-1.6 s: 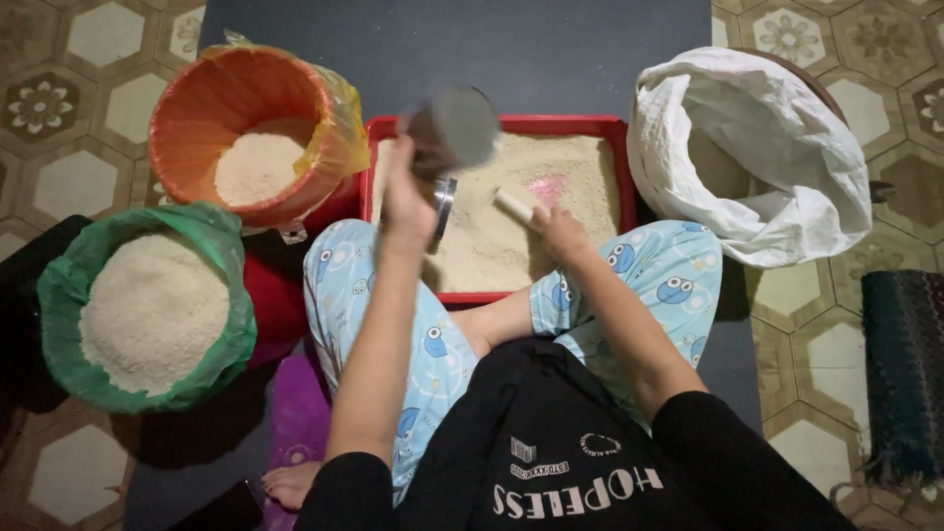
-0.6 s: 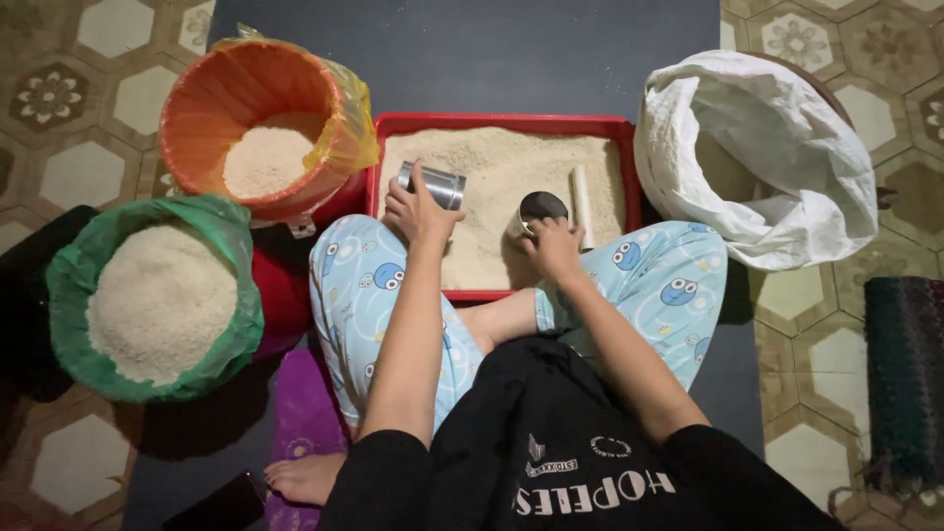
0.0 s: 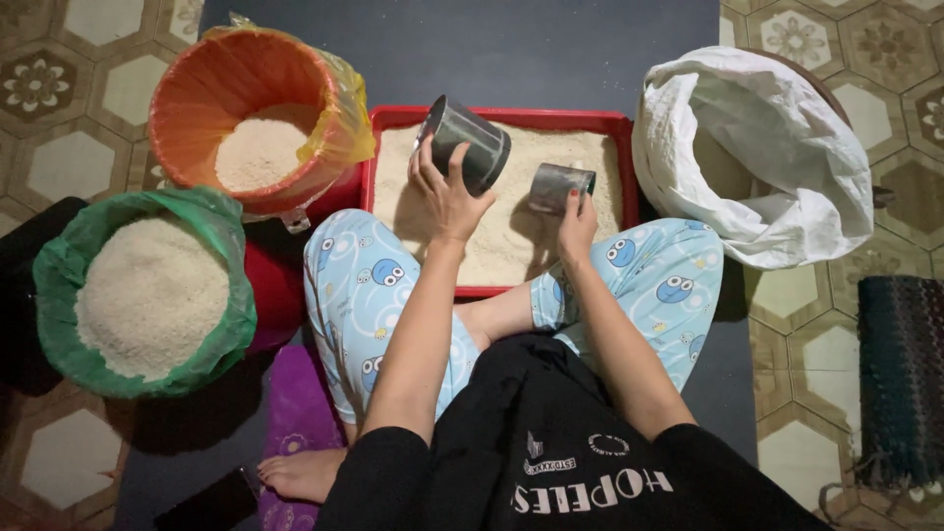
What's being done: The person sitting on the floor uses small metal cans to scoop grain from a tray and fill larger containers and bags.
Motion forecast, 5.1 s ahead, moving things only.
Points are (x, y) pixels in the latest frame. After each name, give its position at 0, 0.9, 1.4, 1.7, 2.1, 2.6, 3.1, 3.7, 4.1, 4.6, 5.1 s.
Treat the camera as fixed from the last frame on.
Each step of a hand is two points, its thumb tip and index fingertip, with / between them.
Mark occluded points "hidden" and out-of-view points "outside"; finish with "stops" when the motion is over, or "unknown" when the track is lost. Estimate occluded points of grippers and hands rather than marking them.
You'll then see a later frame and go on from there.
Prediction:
large gray metal can: (465, 145) (440, 161) (477, 164) (487, 164) (481, 152) (416, 185) (422, 186) (420, 201) stops
small shiny metal can: (562, 189) (517, 202) (502, 211) (502, 211) (502, 211) (502, 211) (502, 211) (497, 205) (452, 141) (200, 33) (462, 169)
white leveling stick: (580, 198) (580, 198) (580, 198) (575, 196) (560, 196) (528, 187) (495, 214) (551, 187) stops
left hand: (486, 190)/(465, 145) (456, 175)/(397, 158) (503, 208)/(468, 155) (501, 212)/(485, 161) (495, 202)/(476, 152) (452, 201)/(415, 176) (456, 178)/(433, 167) (512, 231)/(511, 220) (434, 139)/(435, 136) (161, 60)/(170, 21) (455, 161)/(434, 154)
right hand: (575, 190)/(574, 186) (511, 220)/(515, 223) (550, 188)/(561, 176) (567, 218)/(586, 205) (560, 214)/(574, 211) (539, 212)/(550, 201) (514, 233)/(525, 216) (552, 211)/(568, 192) (547, 212)/(560, 197) stops

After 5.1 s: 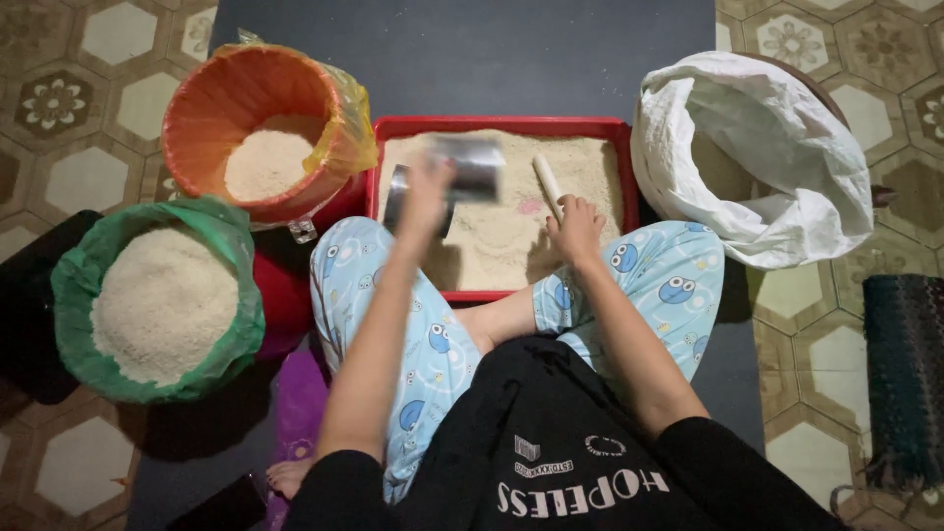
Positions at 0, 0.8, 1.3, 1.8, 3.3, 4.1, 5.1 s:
large gray metal can: (417, 202) (428, 194) (448, 182) (464, 182) (495, 161) (425, 192) (418, 208)
small shiny metal can: (465, 170) (516, 218) (542, 198) (539, 195) (514, 219) stops
left hand: (458, 163)/(438, 157) (465, 221)/(419, 176) (478, 215)/(441, 165) (484, 195)/(428, 170) (504, 209)/(490, 152) (455, 211)/(418, 177) (531, 234)/(530, 216)
right hand: (549, 220)/(559, 204) (521, 247)/(525, 244) (546, 208)/(548, 214) (552, 201)/(549, 208) (562, 235)/(573, 225) (556, 211)/(567, 197) (555, 222)/(565, 207)

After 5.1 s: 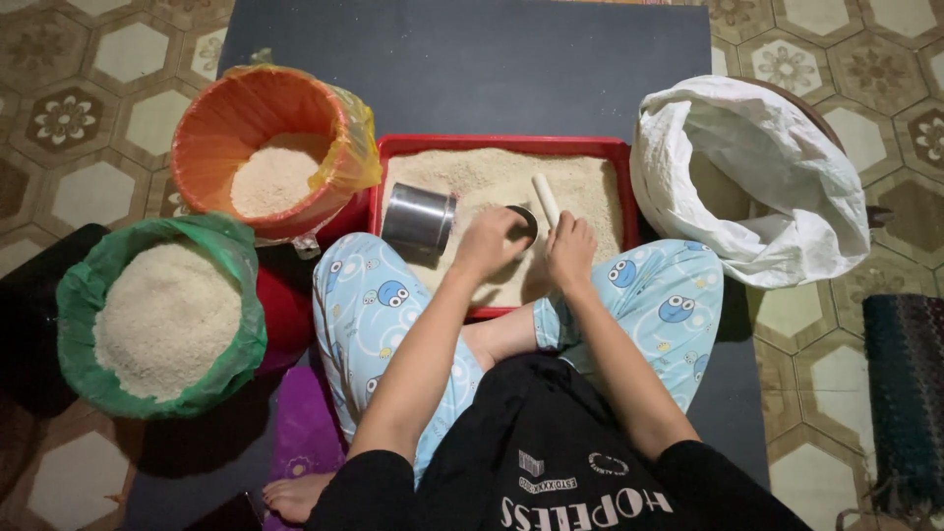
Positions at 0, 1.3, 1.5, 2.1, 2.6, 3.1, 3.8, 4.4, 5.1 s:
large gray metal can: (419, 217) (419, 217) (419, 217) (419, 217) (417, 213) (423, 206) (466, 195) (470, 203) (454, 194)
small shiny metal can: (515, 227) (300, 105) (247, 102) (485, 207) (507, 262) (509, 249) (548, 216) (531, 222) (506, 229)
left hand: (527, 242)/(526, 225) (243, 109)/(261, 89) (211, 122)/(231, 106) (477, 206)/(466, 197) (463, 223)/(445, 198) (457, 228)/(416, 188) (490, 229)/(460, 182) (501, 223)/(457, 184) (480, 216)/(427, 173)
right hand: (551, 231)/(561, 216) (539, 251)/(545, 236) (536, 255)/(542, 242) (541, 245)/(547, 233) (498, 296)/(505, 258) (509, 277)/(517, 265) (555, 222)/(555, 226) (544, 219)/(538, 220) (499, 252)/(503, 246)

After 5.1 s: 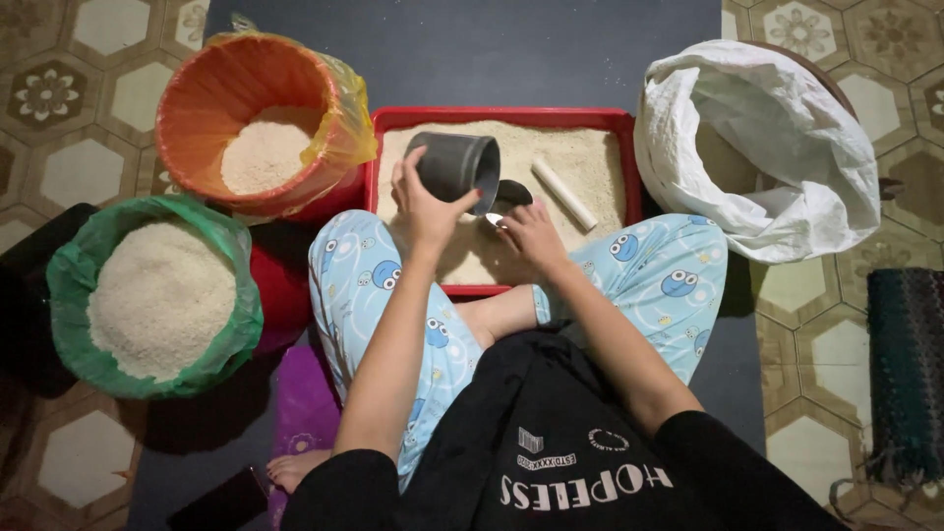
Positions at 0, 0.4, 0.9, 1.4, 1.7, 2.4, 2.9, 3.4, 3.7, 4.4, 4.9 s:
large gray metal can: (454, 170) (482, 158) (485, 154) (440, 155) (431, 181) (424, 189) stops
small shiny metal can: (507, 207) (509, 210) (509, 210) (509, 210) (509, 210) (509, 210) (515, 201) (436, 118) (296, 64) (490, 167) (514, 224)
white leveling stick: (563, 193) (557, 186) (552, 195) (552, 178) (513, 196) (533, 184) (549, 196) (549, 195) (546, 195) (556, 191) (561, 199)
left hand: (480, 193)/(426, 148) (501, 203)/(477, 148) (501, 202)/(483, 148) (471, 192)/(436, 143) (466, 198)/(430, 168) (481, 177)/(467, 161) (521, 224)/(519, 220) (408, 106)/(416, 107) (233, 63)/(257, 45) (492, 164)/(475, 149) (506, 238)/(506, 219)
right hand: (499, 230)/(504, 224) (556, 211)/(569, 199) (557, 222)/(569, 212) (558, 201)/(567, 192) (533, 225)/(534, 200) (546, 212)/(551, 192) (554, 216)/(568, 195) (549, 217)/(559, 197) (544, 218)/(554, 198) (551, 213)/(559, 202) (515, 246)/(513, 239)

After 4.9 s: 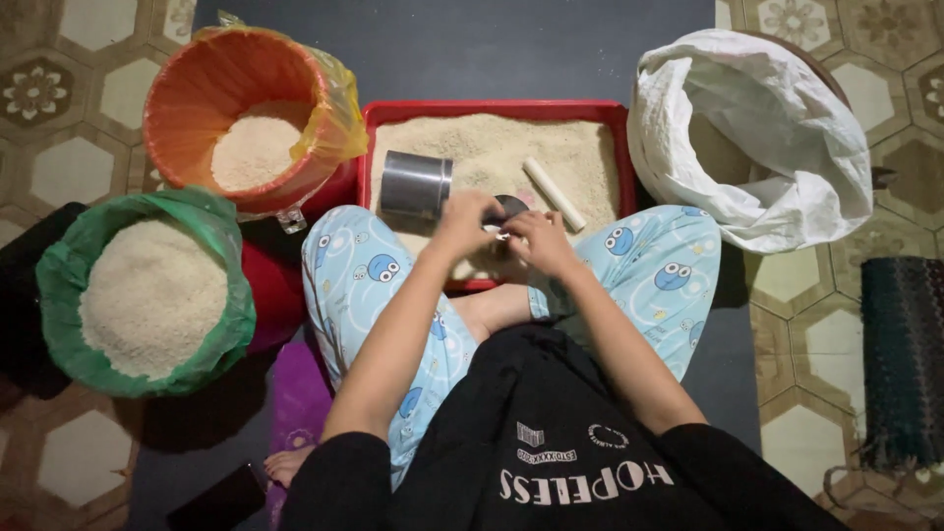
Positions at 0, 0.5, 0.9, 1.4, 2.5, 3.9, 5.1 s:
large gray metal can: (416, 184) (417, 175) (436, 180) (456, 185) (457, 164) (419, 175) (416, 187)
small shiny metal can: (506, 218) (507, 213) (541, 204) (522, 204) (494, 205) stops
white leveling stick: (553, 195) (553, 195) (553, 195) (553, 195) (553, 195) (540, 169) (534, 179)
left hand: (499, 233)/(499, 214) (457, 199)/(409, 161) (472, 204)/(427, 164) (492, 207)/(446, 162) (483, 189)/(430, 140) (457, 192)/(418, 160) (474, 178)/(457, 160)
right hand: (508, 241)/(506, 234) (509, 247)/(503, 236) (537, 212)/(541, 218) (536, 200)/(534, 203) (508, 202)/(514, 195) (551, 199)/(558, 187) (545, 206)/(552, 187)

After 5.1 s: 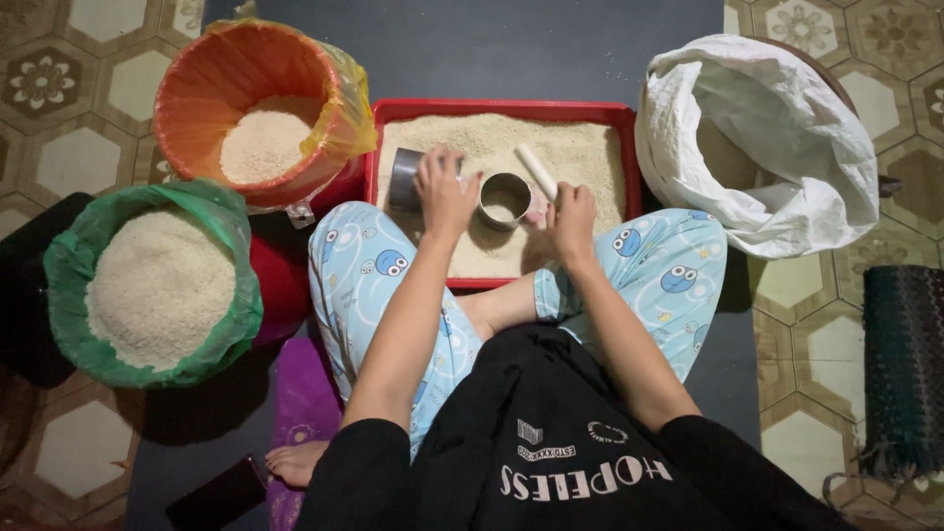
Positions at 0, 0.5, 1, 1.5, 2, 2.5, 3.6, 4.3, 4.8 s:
large gray metal can: (420, 180) (420, 180) (420, 180) (420, 180) (420, 180) (420, 180) (460, 183) (442, 155) (476, 152)
small shiny metal can: (503, 201) (505, 196) (454, 129) (255, 62) (484, 166) (497, 233) (534, 198) (538, 186) (508, 199)
left hand: (481, 175)/(464, 156) (511, 225)/(509, 212) (435, 122)/(443, 119) (216, 86)/(231, 60) (481, 160)/(474, 160) (497, 225)/(500, 212) (494, 212)/(454, 167) (454, 163)/(402, 155) (501, 194)/(468, 144)
right hand: (550, 204)/(558, 185) (552, 208)/(569, 186) (545, 212)/(559, 192) (543, 211)/(555, 190) (556, 198)/(568, 183) (526, 249)/(513, 215) (540, 202)/(541, 208) (532, 204)/(529, 203) (542, 191)/(549, 179)

